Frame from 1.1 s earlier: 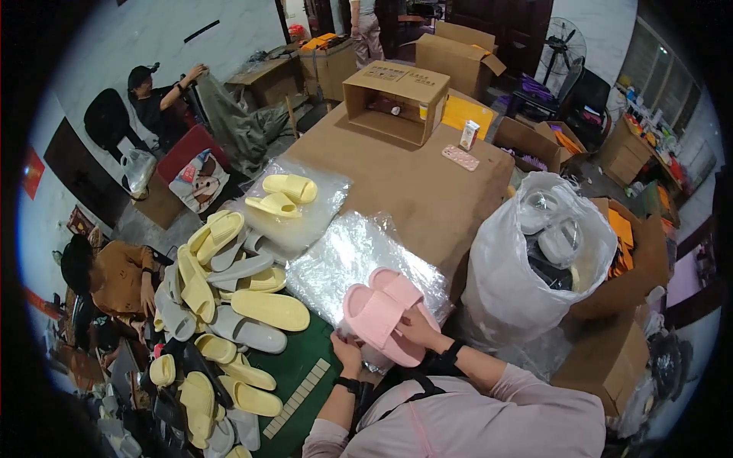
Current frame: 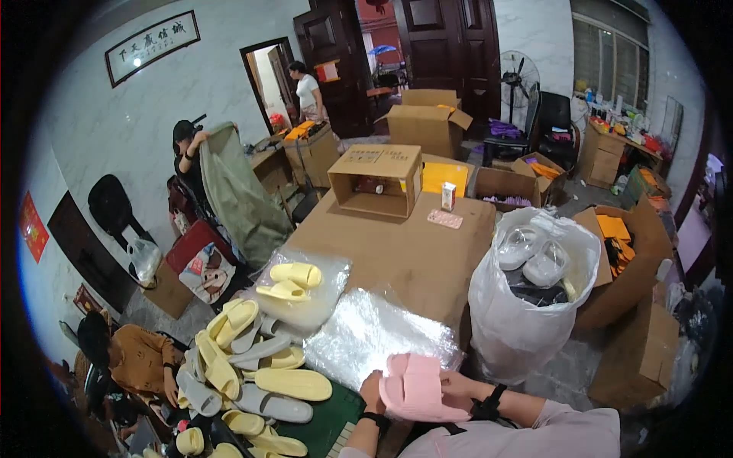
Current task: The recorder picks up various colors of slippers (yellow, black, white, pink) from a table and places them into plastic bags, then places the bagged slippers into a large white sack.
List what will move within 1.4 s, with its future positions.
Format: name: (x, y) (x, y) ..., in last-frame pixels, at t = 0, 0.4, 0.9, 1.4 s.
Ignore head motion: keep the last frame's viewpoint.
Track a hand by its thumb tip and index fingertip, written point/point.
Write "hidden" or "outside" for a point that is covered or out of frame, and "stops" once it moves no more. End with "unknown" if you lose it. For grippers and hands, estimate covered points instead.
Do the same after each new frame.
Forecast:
pair of pink slippers: (417, 388) (421, 389) (421, 387) (411, 373)
left hand: (389, 378)/(386, 377) (379, 374)/(381, 369) (385, 381)/(382, 366) (376, 383)/(363, 371)
right hand: (433, 388)/(428, 387) (430, 388)/(427, 390) (435, 388)/(431, 387) (416, 376)/(411, 373)

